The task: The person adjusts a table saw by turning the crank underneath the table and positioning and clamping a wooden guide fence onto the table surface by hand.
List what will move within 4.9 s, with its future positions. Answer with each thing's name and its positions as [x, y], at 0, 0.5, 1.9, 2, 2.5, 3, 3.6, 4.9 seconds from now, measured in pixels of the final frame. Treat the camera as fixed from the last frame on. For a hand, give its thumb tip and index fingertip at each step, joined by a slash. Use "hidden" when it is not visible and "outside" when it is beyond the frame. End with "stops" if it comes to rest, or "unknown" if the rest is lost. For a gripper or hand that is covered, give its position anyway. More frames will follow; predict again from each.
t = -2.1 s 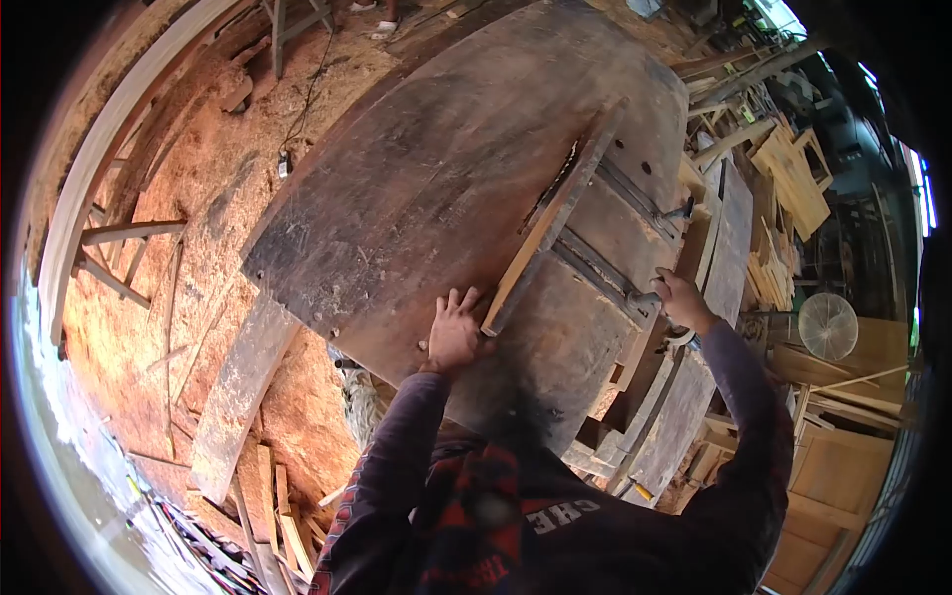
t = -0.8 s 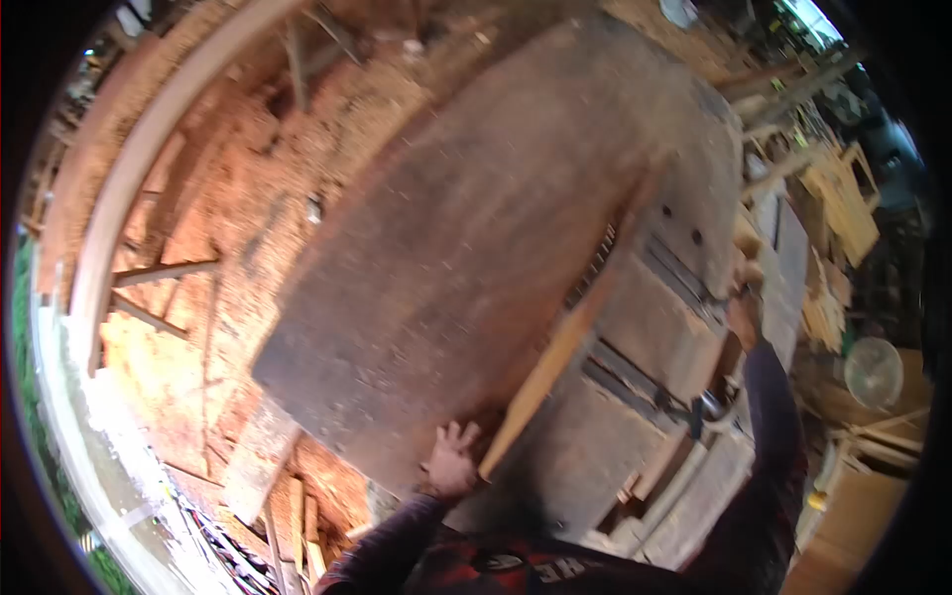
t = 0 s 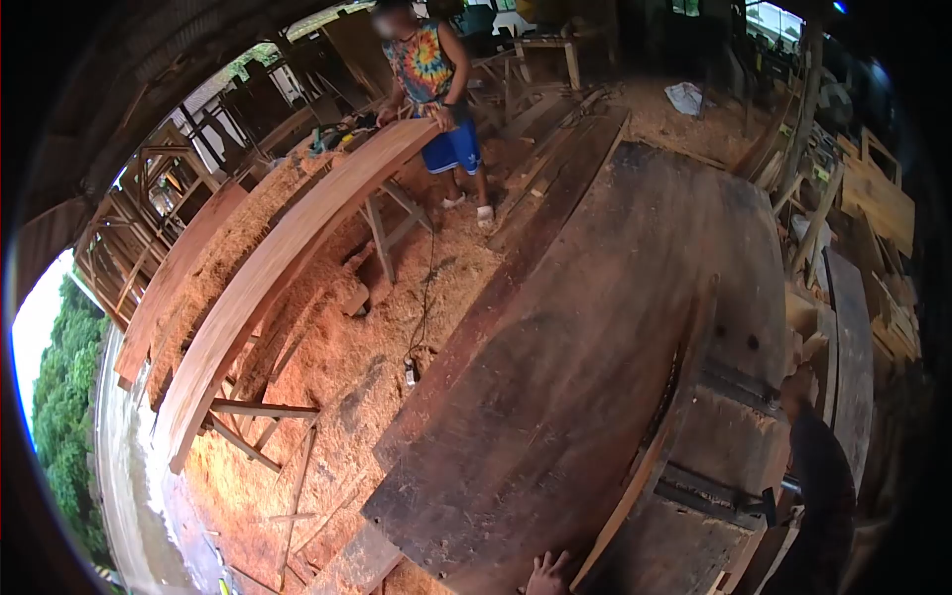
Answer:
wooden guide fence with metal brackets: [669, 428] [664, 436] [659, 453] [656, 448] [666, 432] [667, 429] [661, 444] [642, 480]
black T-handle clamp screw: [769, 507] [769, 507] [769, 507] [769, 507] [769, 507] [769, 507] [769, 507] [737, 531]
right hand: [793, 378]/[801, 358] [783, 380]/[798, 366] [685, 334]/[689, 319] [676, 325]/[680, 303] [752, 352]/[751, 331] [790, 371]/[791, 375] [803, 393]/[801, 366] [724, 522]/[734, 518]

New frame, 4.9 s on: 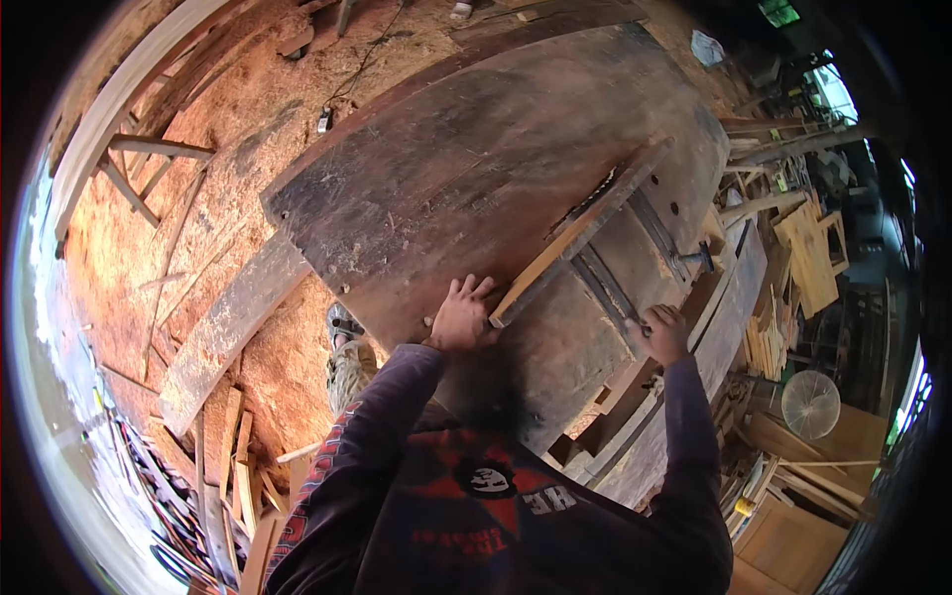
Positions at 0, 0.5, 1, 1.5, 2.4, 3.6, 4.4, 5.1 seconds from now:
black T-handle clamp screw: [649, 327] [668, 339] [668, 339] [668, 339] [668, 339] [662, 332] stops
right hand: [635, 316]/[644, 316] [608, 267]/[595, 244] [604, 273]/[593, 249] [614, 271]/[607, 251] [610, 252]/[604, 240] [663, 337]/[676, 315] [712, 236]/[716, 240] [711, 235]/[719, 231]

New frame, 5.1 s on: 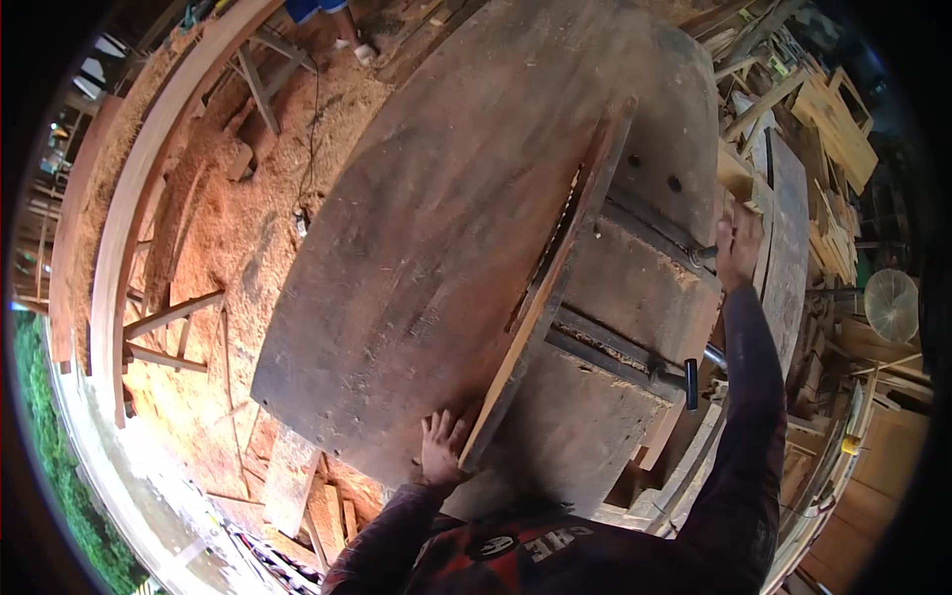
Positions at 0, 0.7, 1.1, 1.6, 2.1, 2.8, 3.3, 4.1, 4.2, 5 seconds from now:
wooden guide fence with metal brackets: [565, 274] [556, 285] [560, 284] [563, 265] [551, 291] [547, 305] [533, 323] [528, 334] [530, 330] [546, 301]
right hand: [725, 222]/[736, 211] [679, 124]/[677, 116] [667, 153]/[657, 142] [683, 157]/[673, 145] [665, 150]/[655, 148] [713, 397]/[725, 364] [667, 375]/[658, 357] [654, 405]/[682, 402] [622, 427]/[656, 420] [494, 479]/[526, 471]

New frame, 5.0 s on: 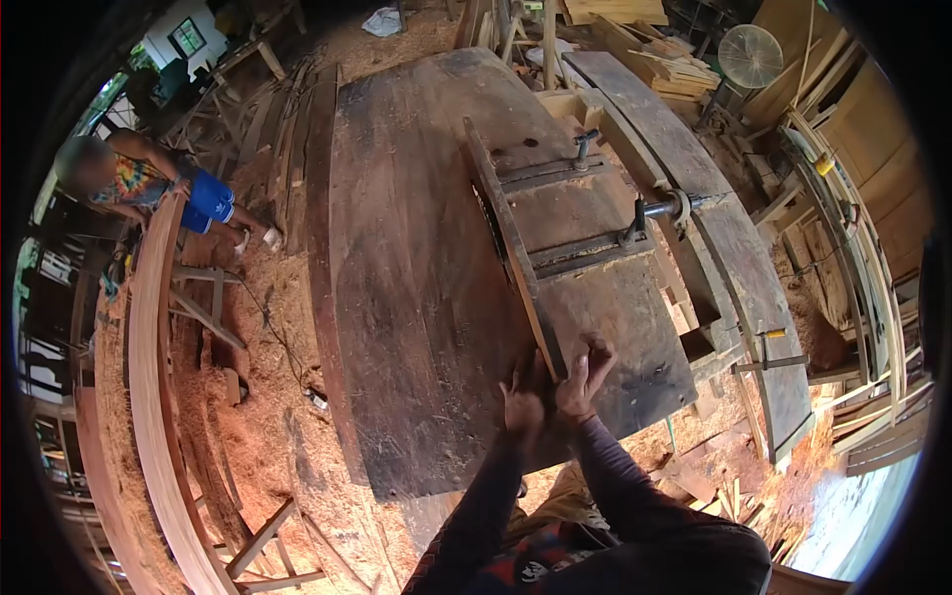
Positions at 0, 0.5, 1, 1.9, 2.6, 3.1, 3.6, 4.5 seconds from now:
wooden guide fence with metal brackets: [510, 242] [513, 249] [509, 238] [509, 229] [510, 232] [504, 216] [508, 224] [512, 241]
right hand: [582, 360]/[596, 340] [596, 199]/[580, 199] [503, 115]/[496, 119] [492, 126]/[486, 128] [545, 117]/[538, 109] [482, 128]/[482, 116] [494, 125]/[492, 122] [593, 140]/[583, 136]

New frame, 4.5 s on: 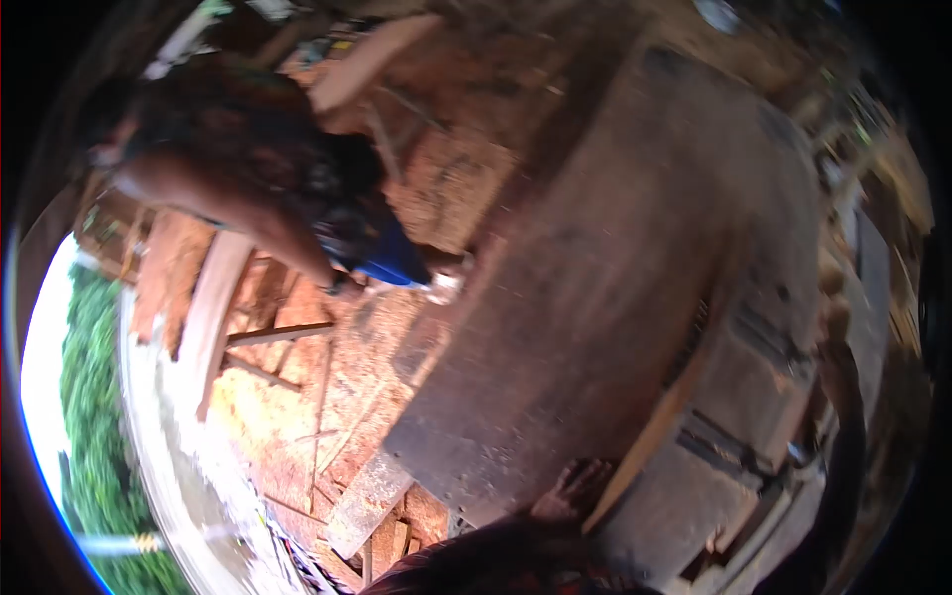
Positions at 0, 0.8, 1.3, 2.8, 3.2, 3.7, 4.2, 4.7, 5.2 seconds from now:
wooden guide fence with metal brackets: [687, 387] [684, 400] [676, 403] [690, 392] [690, 392] [690, 390] stops
black T-handle clamp screw: [773, 488] hidden hidden [775, 483] [780, 467] [775, 488] [775, 488] [775, 488] [782, 466]
left hand: [586, 519]/[605, 483] [591, 510]/[606, 477] [588, 503]/[600, 469] [598, 524]/[613, 482] [598, 524]/[613, 481] [599, 524]/[614, 478] [601, 519]/[614, 479] [599, 519]/[614, 476] [602, 508]/[612, 468]
right hand: [823, 366]/[822, 353] [831, 367]/[834, 363] [822, 351]/[823, 347] [789, 451]/[788, 445] [768, 467]/[770, 454] [747, 474]/[743, 449] [719, 463]/[725, 438] [730, 472]/[744, 446] [783, 458]/[785, 440]

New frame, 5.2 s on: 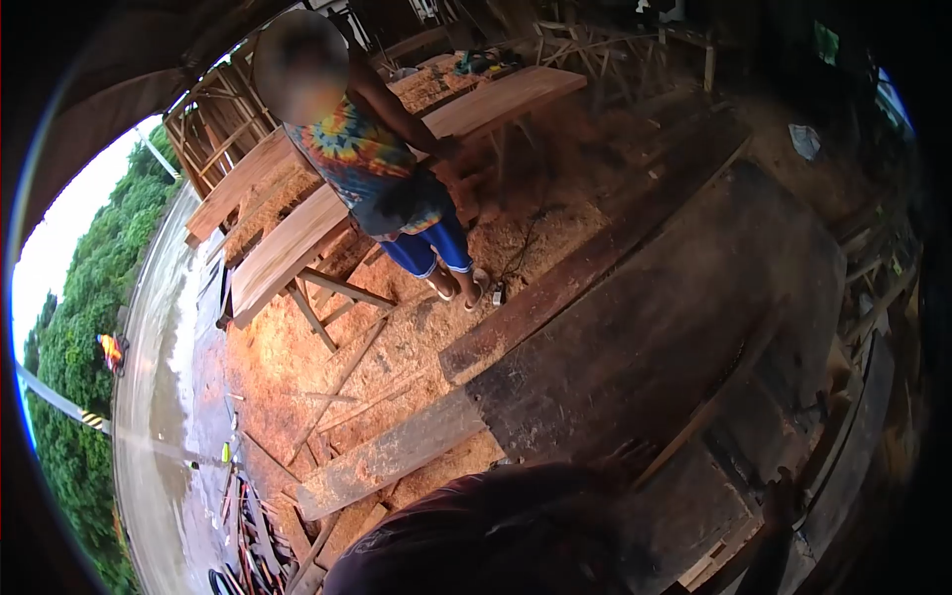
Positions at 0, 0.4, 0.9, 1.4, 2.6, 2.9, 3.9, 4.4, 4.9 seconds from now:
left hand: [633, 490]/[652, 453] [634, 420]/[647, 412] [643, 433]/[646, 424] [638, 489]/[655, 462] unknown
right hand: [778, 485]/[781, 472] [764, 489]/[770, 476] [765, 493]/[770, 482] [710, 450]/[725, 446] [722, 451]/[729, 433] [718, 448]/[724, 433] [720, 442]/[738, 437] [762, 498]/[776, 471] [766, 505]/[776, 476]

